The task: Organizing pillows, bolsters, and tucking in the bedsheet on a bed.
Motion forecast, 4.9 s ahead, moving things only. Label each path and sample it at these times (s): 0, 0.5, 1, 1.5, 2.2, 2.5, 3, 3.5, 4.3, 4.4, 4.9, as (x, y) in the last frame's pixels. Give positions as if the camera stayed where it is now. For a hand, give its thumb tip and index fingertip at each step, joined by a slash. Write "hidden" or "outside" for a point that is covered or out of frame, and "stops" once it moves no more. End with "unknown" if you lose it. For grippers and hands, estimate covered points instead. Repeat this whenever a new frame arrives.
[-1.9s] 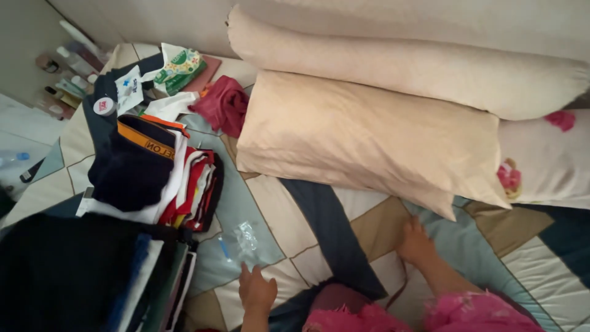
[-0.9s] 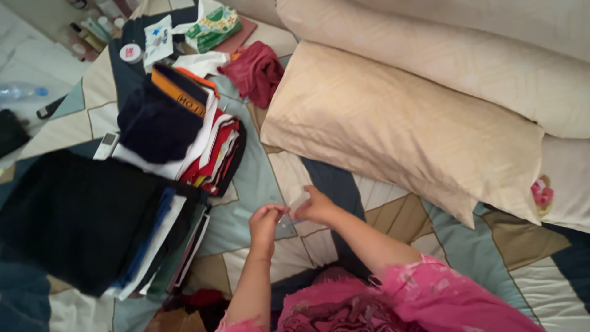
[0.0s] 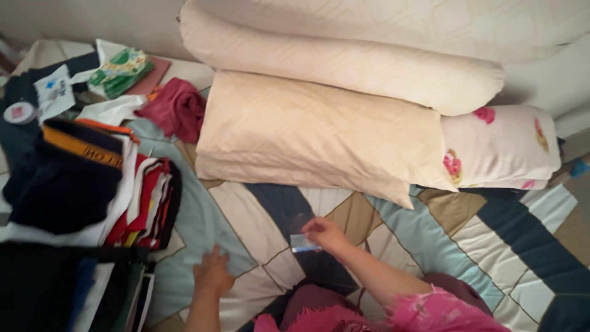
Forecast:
clear plastic wrapper with blue strip: (303, 239) (309, 244) (292, 240) (363, 223) (510, 266) (478, 264) (353, 248) (269, 255) (256, 247) (263, 241) (379, 218)
left hand: (230, 278)/(227, 256) (222, 266)/(216, 245) (271, 240)/(276, 234) (371, 234)/(380, 233) (546, 293)/(553, 292) (513, 268)/(514, 267) (359, 260)/(361, 257) (250, 276)/(252, 267) (231, 256)/(235, 248) (239, 249)/(243, 242) (379, 225)/(387, 221)
right hand: (306, 235)/(304, 231) (310, 240)/(308, 236) (296, 236)/(293, 234) (420, 216)/(390, 213) outside (562, 290)/(548, 265) (384, 254)/(378, 247) (273, 253)/(270, 248) (266, 234)/(266, 226) (273, 224)/(269, 221) (412, 233)/(402, 222)

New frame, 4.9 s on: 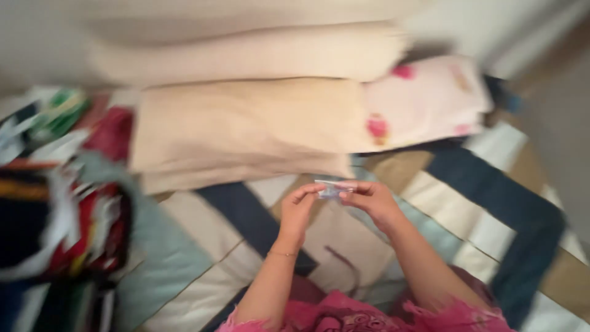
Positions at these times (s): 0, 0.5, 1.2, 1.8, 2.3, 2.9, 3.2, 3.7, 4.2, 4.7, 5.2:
clear plastic wrapper with blue strip: (333, 190) (520, 212) (573, 278) outside stops
left hand: (316, 195)/(322, 189) (504, 189)/(509, 187) (567, 222)/(563, 223) (456, 182)/(445, 178) (380, 175)/(366, 168) (352, 185)/(342, 168) (344, 217)/(336, 181) (335, 210)/(327, 168) (340, 212)/(328, 169) (346, 212)/(338, 162) (355, 239)/(335, 227)
right hand: (345, 194)/(339, 187) (554, 223)/(549, 218) outside (470, 195)/(476, 185) (386, 180)/(399, 162) (360, 184)/(375, 171) (346, 202)/(358, 181) (390, 191)/(400, 172) (430, 201)/(443, 186) (435, 200)/(448, 185) (434, 192)/(448, 177)

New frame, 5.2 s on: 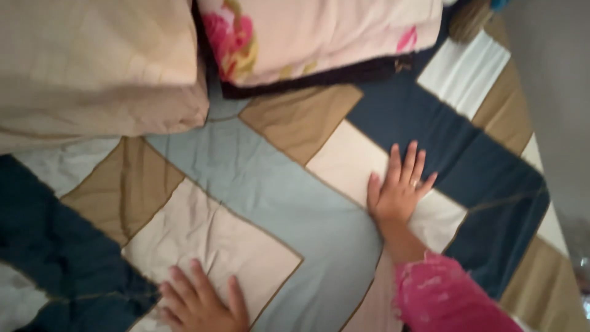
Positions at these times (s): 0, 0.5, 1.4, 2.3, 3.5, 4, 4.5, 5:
left hand: (229, 270)/(189, 256) (229, 275)/(194, 258) (229, 280)/(196, 266) outside outside outside outside outside
right hand: (374, 174)/(399, 147) (355, 188)/(380, 162) outside/(410, 313) outside/(414, 311) outside outside outside outside

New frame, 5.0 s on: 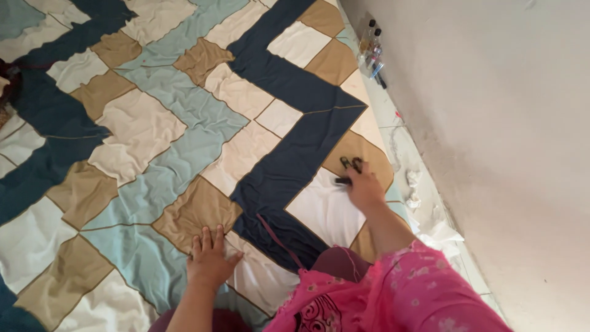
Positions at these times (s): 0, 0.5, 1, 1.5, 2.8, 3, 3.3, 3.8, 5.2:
dark hair clip and small black tube: (348, 170) (421, 208) (427, 225) stops
chevron patterned bedsheet: (189, 148) (189, 148) (189, 148) (191, 125) (205, 156) (208, 152) (218, 145) (213, 142) (212, 149)
left hand: (242, 252)/(219, 223) (246, 256)/(223, 223) (248, 254)/(225, 222) (239, 256)/(221, 227) (290, 238)/(271, 247) (301, 236)/(279, 248) (364, 225)/(338, 216) (346, 231)/(343, 228) (309, 248)/(303, 248)
right hand: (350, 188)/(348, 172) (417, 211)/(421, 204) (350, 207)/(369, 176) (351, 206)/(371, 174) (384, 168)/(381, 179) (392, 164)/(384, 171) (426, 162)/(422, 162) (408, 170)/(406, 169) (391, 165)/(384, 173)

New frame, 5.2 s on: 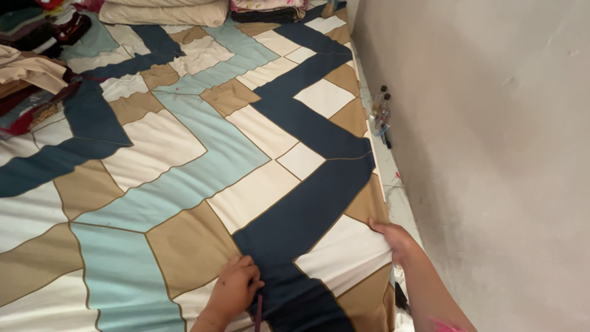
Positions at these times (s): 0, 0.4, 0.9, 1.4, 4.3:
chevron patterned bedsheet: (207, 171) (208, 171) (207, 168) (213, 168) (257, 204)
left hand: (261, 283)/(253, 282) (254, 253)/(250, 256) (278, 264)/(262, 268) (321, 286)/(298, 278) (355, 246)/(315, 198)
right hand: (370, 219)/(365, 227) (373, 218)/(368, 226) (370, 226)/(367, 232) (374, 249)/(366, 260) outside

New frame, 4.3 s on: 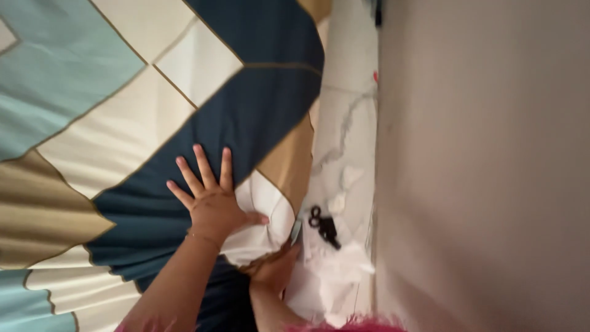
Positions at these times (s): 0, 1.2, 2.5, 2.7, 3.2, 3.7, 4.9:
chevron patterned bedsheet: (138, 148) (109, 250) outside outside outside (94, 318) (121, 290)
left hand: (270, 222)/(224, 149) (262, 229)/(225, 177) outside outside outside outside outside
right hand: (304, 303)/(306, 300) (290, 252)/(288, 249) outside outside outside (301, 323)/(291, 321) outside

